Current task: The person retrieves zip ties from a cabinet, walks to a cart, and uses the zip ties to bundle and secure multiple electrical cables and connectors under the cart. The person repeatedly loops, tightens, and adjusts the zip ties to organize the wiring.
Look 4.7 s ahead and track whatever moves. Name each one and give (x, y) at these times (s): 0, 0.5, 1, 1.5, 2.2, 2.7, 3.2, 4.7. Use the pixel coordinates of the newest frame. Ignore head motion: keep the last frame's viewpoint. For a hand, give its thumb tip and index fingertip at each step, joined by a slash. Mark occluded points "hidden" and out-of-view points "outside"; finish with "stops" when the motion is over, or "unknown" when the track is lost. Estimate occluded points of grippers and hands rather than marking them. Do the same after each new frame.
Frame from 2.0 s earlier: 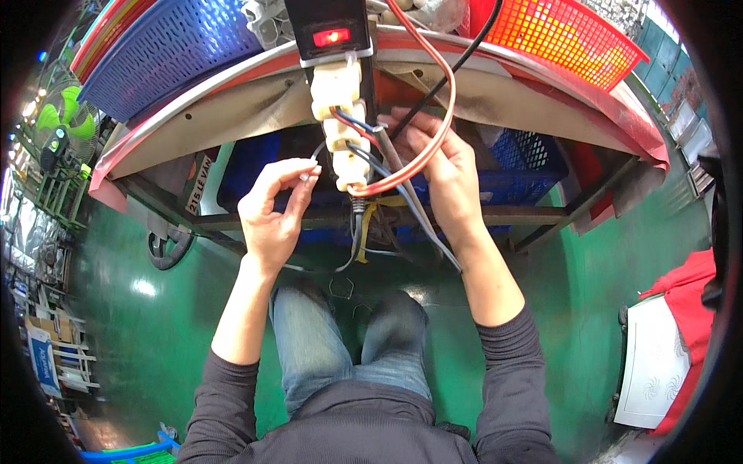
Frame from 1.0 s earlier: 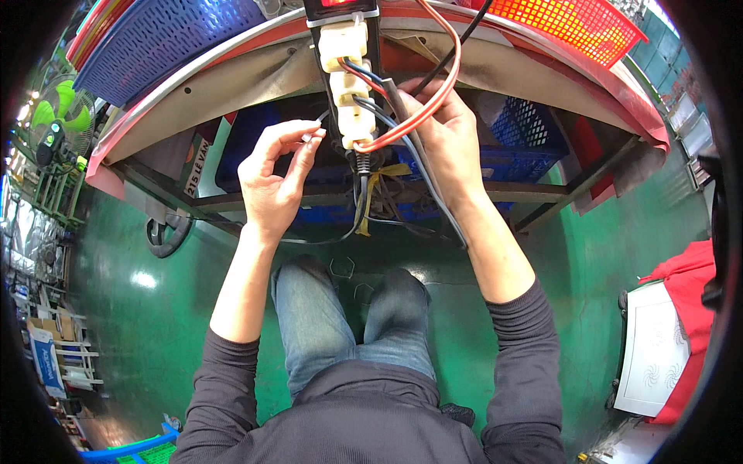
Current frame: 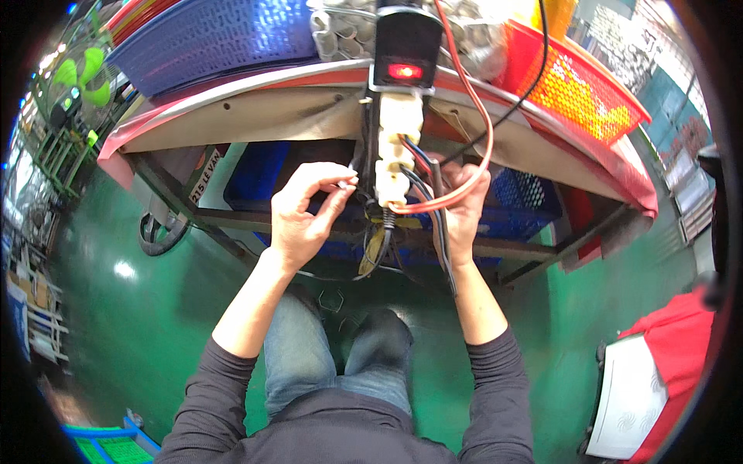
white zip tie: (353, 166) (358, 171) (363, 142) (401, 177) (362, 162) (359, 159) (368, 172) (350, 127)
left hand: (344, 192)/(349, 175) (351, 193)/(356, 175) (350, 165)/(352, 152) (383, 192)/(390, 177) (351, 174)/(354, 162) (354, 175)/(357, 160) (361, 179)/(363, 163) (331, 130)/(335, 120)
right hand: (422, 192)/(457, 178) (428, 178)/(432, 166) (472, 182)/(477, 177) (439, 187)/(444, 187) (470, 184)/(469, 176) (531, 152)/(545, 151) (433, 68)/(468, 51) (478, 167)/(477, 157)

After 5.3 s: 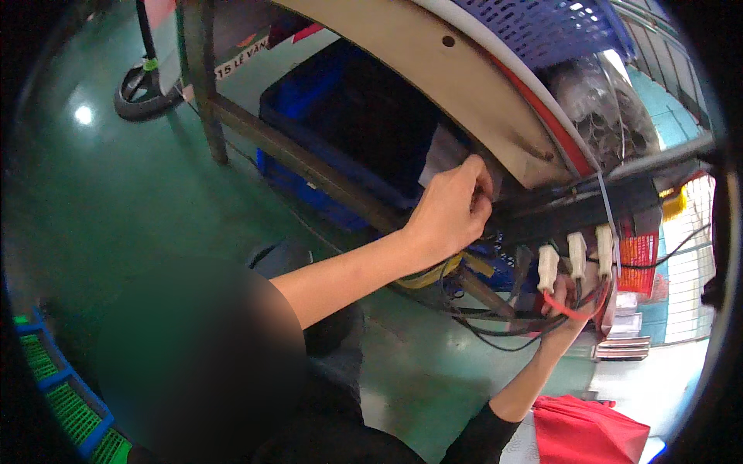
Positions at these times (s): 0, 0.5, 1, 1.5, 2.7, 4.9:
white zip tie: hidden hidden hidden hidden (507, 211) (528, 240)
left hand: (481, 195)/(482, 189) (481, 217)/(488, 200) (493, 217)/(500, 194) (503, 212)/(516, 191) (490, 242)/(503, 230) (517, 243)/(531, 239)
right hand: (560, 284)/(566, 276) (570, 295)/(566, 299) (569, 301)/(573, 301) (562, 297)/(572, 294) (524, 262)/(524, 261) (527, 251)/(533, 244)

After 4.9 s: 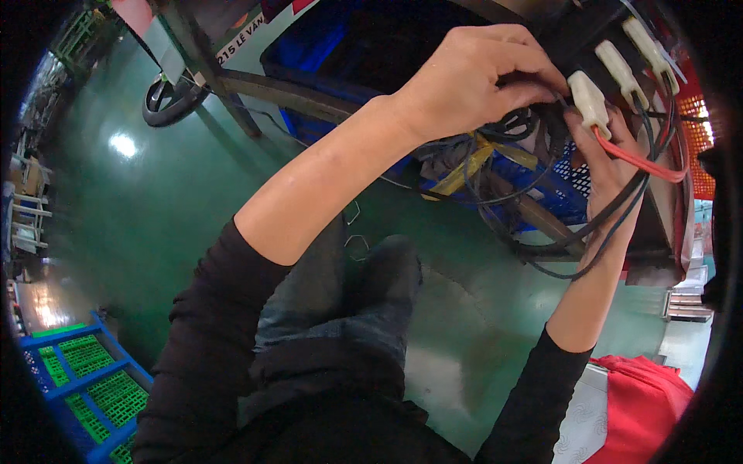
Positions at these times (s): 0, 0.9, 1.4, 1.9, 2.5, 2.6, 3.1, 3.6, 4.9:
white zip tie: (562, 100) (565, 94) (561, 102) (560, 105) (555, 103) (554, 104) (549, 101) (520, 59) (527, 64)
left hand: (544, 98)/(559, 88) (545, 92)/(551, 79) (540, 94)/(551, 86) (539, 96)/(551, 89) (537, 97)/(549, 88) (537, 98)/(548, 88) (535, 97)/(544, 85) (523, 86)/(531, 80) (535, 100)/(542, 91)

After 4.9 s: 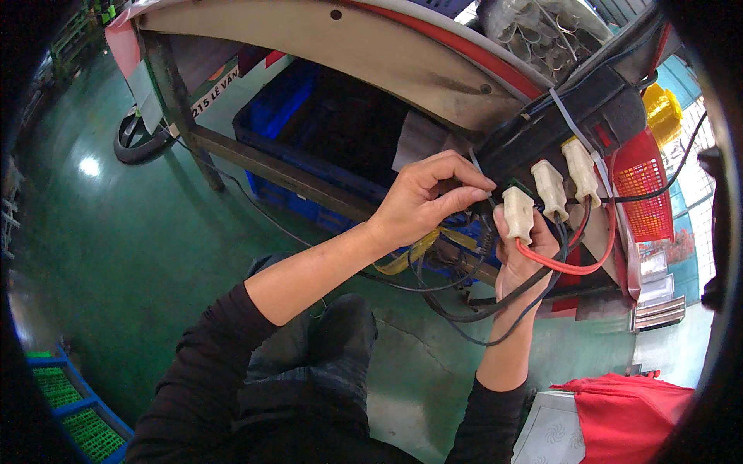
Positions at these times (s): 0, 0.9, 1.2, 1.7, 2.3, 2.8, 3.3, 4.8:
white zip tie: (475, 161) (488, 197) (476, 170) (469, 162) (469, 167) (468, 154) (464, 169) (471, 172)
left hand: (478, 199)/(485, 190) (474, 204)/(484, 191) (472, 207)/(484, 193) (468, 194)/(472, 180) (468, 194)/(459, 184) (471, 200)/(472, 190) (462, 196)/(460, 187) (469, 210)/(468, 191)
right hand: (501, 209)/(511, 197) (499, 210)/(508, 201) (496, 209)/(507, 199) (488, 204)/(495, 191) (499, 208)/(503, 203) (486, 204)/(502, 202) (478, 215)/(491, 198) (504, 220)/(513, 202)

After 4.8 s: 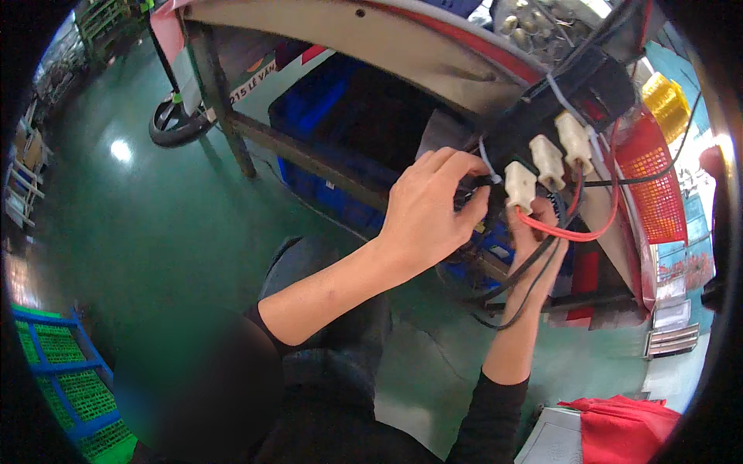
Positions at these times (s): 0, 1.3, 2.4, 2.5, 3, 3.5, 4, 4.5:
white zip tie: (485, 159) hidden hidden hidden (488, 155) (493, 171) (508, 181) (494, 160)
left hand: (481, 191)/(480, 172) (461, 174)/(468, 156) (458, 184)/(468, 167) (463, 185)/(471, 169) (481, 178)/(480, 172) (479, 160)/(476, 141) (502, 181)/(491, 157) (503, 182)/(483, 143)
right hand: (517, 208)/(527, 193) (498, 187)/(497, 178) (483, 201)/(493, 189) (482, 202)/(492, 190) (492, 195)/(508, 179) (509, 205)/(521, 190) (524, 203)/(534, 189) (514, 199)/(517, 181)

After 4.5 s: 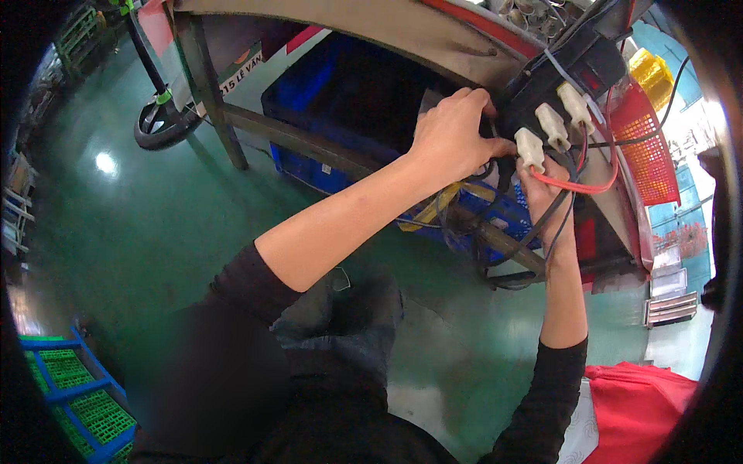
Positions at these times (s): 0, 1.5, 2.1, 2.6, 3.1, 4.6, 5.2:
white zip tie: (495, 131) (506, 135) (504, 142) (506, 151) (490, 135) (493, 146) (490, 148)
left hand: (506, 150)/(484, 116) (492, 133)/(486, 116) (496, 132)/(486, 116) (502, 142)/(491, 123) (503, 153)/(480, 113) (428, 157)/(430, 128) (462, 156)/(440, 117)
right hand: (517, 167)/(517, 150) (524, 158)/(528, 170) (527, 169)/(541, 157) (521, 177)/(528, 171) (516, 169)/(515, 158) (482, 176)/(498, 173) (499, 180)/(506, 174)

